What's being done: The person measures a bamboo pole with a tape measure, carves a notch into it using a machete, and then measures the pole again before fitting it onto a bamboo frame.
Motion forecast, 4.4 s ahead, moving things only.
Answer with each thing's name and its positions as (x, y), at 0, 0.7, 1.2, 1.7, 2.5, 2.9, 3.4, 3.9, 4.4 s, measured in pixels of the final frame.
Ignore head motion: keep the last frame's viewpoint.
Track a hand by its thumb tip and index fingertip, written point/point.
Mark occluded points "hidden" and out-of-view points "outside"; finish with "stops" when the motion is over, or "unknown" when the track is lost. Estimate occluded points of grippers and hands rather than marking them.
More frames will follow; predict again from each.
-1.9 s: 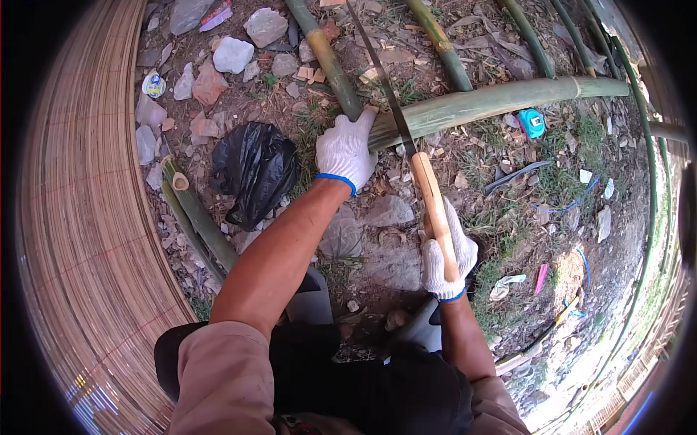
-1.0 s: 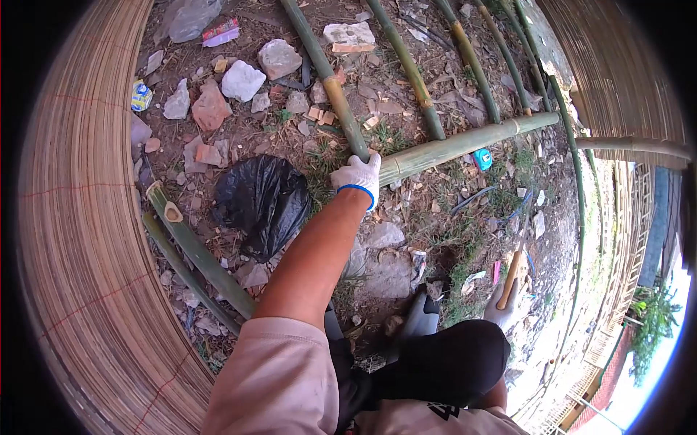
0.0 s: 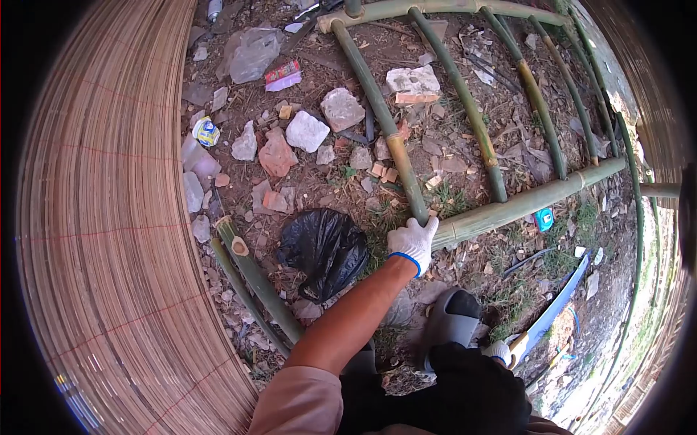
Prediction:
machete with black handle: (310, 15) (310, 15) (310, 15) (306, 24) (462, 93) (488, 212) (484, 235) (515, 213) (467, 229)
left hand: (426, 256)/(431, 217) (315, 100)/(289, 103) (303, 99)/(286, 95) (303, 101)/(286, 94) (304, 98)/(285, 94) (432, 253)/(431, 208) (429, 252)/(422, 223) (426, 256)/(404, 235) (428, 254)/(407, 235)
right hand: (481, 345)/(490, 350) (437, 140)/(446, 123) (325, 12)/(317, 5) (330, 4)/(325, 1) (483, 135)/(478, 145) (491, 249)/(486, 262) (484, 264)/(481, 267) (501, 245)/(495, 249) (464, 253)/(467, 258)

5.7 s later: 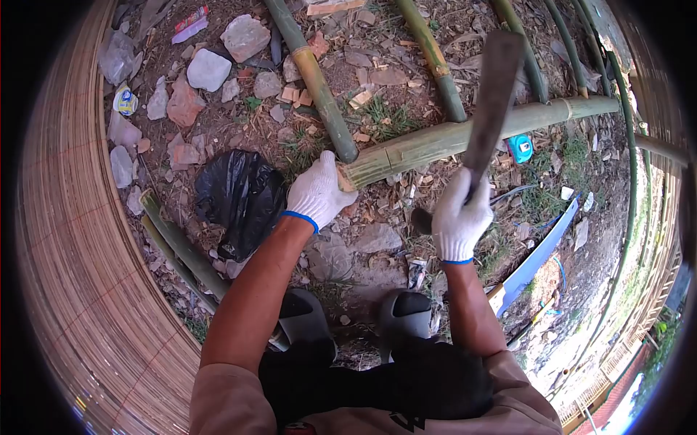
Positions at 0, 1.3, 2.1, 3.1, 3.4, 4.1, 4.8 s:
machete with black handle: (486, 130) (473, 132) (419, 142) (513, 137) (497, 139) (401, 163) (400, 164)
right hand: (460, 170)/(456, 180) (454, 176)/(453, 183) (427, 177)/(432, 191) (455, 173)/(450, 192) (445, 176)/(442, 191) (400, 201)/(408, 208) (399, 216)/(417, 181)

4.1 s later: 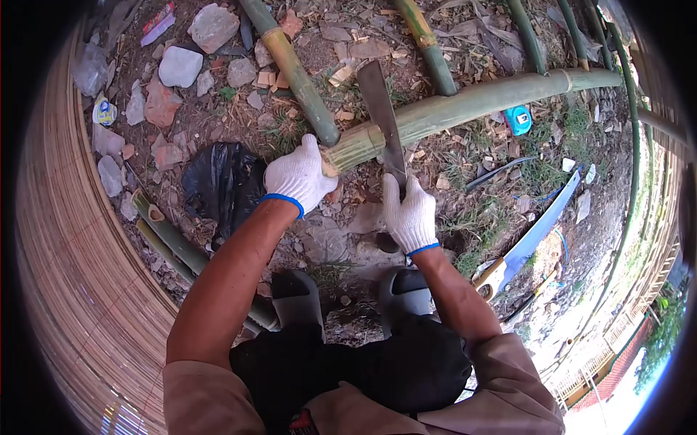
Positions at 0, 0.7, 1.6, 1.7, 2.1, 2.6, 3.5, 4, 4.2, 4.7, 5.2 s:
machete with black handle: (390, 139) (388, 142) (345, 140) (365, 138) (290, 166) (357, 141) (358, 140) (288, 192) (349, 147) (360, 146) (298, 189)
left hand: (336, 179)/(308, 152) (338, 180)/(312, 150) (341, 174)/(321, 153) (340, 177)/(315, 148) (342, 183)/(316, 153) (343, 179)/(315, 146) (341, 179)/(317, 149) (346, 182)/(320, 154) (341, 181)/(314, 150) (342, 181)/(318, 147) (330, 170)/(328, 152)
right hand: (390, 180)/(400, 187) (390, 197)/(406, 159) (357, 210)/(371, 203) (376, 196)/(387, 201) (350, 215)/(363, 204) (368, 202)/(383, 204) (373, 198)/(387, 202) (350, 229)/(365, 219) (370, 216)/(385, 219) (377, 203)/(392, 205) (354, 228)/(366, 214)

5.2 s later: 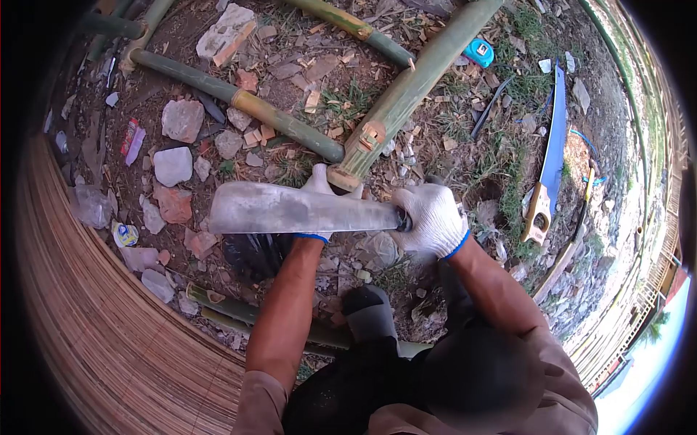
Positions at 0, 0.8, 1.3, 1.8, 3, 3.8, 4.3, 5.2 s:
machete with black handle: (327, 213) (334, 176) (360, 148) (333, 214) (410, 148) (378, 112) (411, 76) (392, 93)
left hand: (346, 184)/(338, 171) (361, 189)/(329, 175) (363, 186)/(332, 171) (349, 187)/(332, 174) (361, 189)/(326, 174) stops
right hand: (391, 222)/(396, 205) (392, 207)/(405, 192) (400, 192)/(411, 186) (402, 202)/(415, 193) (438, 197)/(447, 188) (404, 145)/(414, 148) (418, 135)/(426, 141) (417, 140)/(427, 147)

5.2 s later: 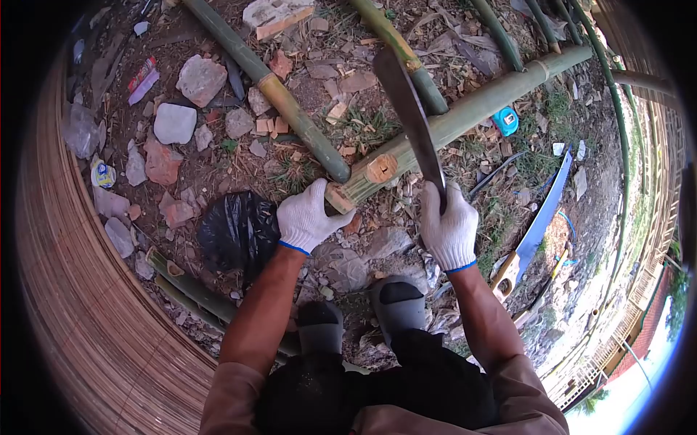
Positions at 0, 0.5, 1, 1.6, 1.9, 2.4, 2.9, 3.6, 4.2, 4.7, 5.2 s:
machete with black handle: (419, 136) (387, 152) (453, 130) (428, 137) (391, 159) (445, 130) (377, 171) (367, 175) (371, 179) (336, 210) (351, 178)
right hand: (426, 189)/(432, 197) (407, 192)/(418, 199) (423, 191)/(430, 197) (421, 192)/(427, 199) (410, 195)/(421, 203) (416, 199)/(425, 204) (391, 228)/(408, 223) (390, 229)/(402, 227) (396, 235)/(405, 231) (387, 243)/(397, 238) (391, 234)/(406, 230)

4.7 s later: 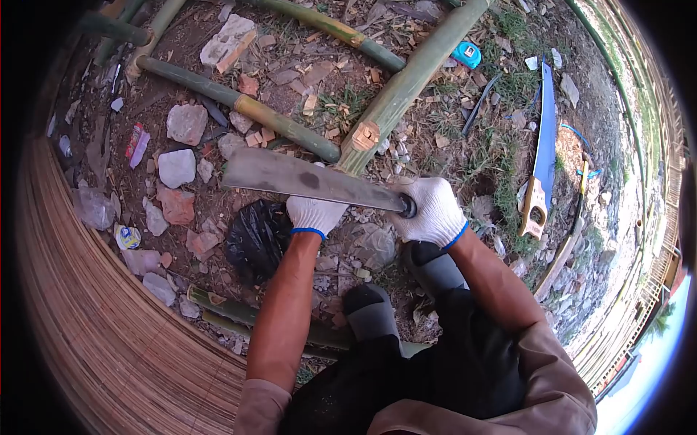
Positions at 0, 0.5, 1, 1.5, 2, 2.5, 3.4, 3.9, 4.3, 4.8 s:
machete with black handle: (338, 187) (339, 153) (355, 144) (325, 186) (350, 150) (361, 150) (362, 148) (322, 184) (366, 144) (409, 115)
right hand: (395, 200)/(404, 194) (394, 190)/(407, 182) (397, 182)/(410, 176) (388, 192)/(401, 183) (396, 190)/(408, 184) (400, 192)/(409, 185) (398, 189)/(412, 181) (392, 196)/(402, 185) (400, 192)/(410, 186) (419, 180)/(428, 176)

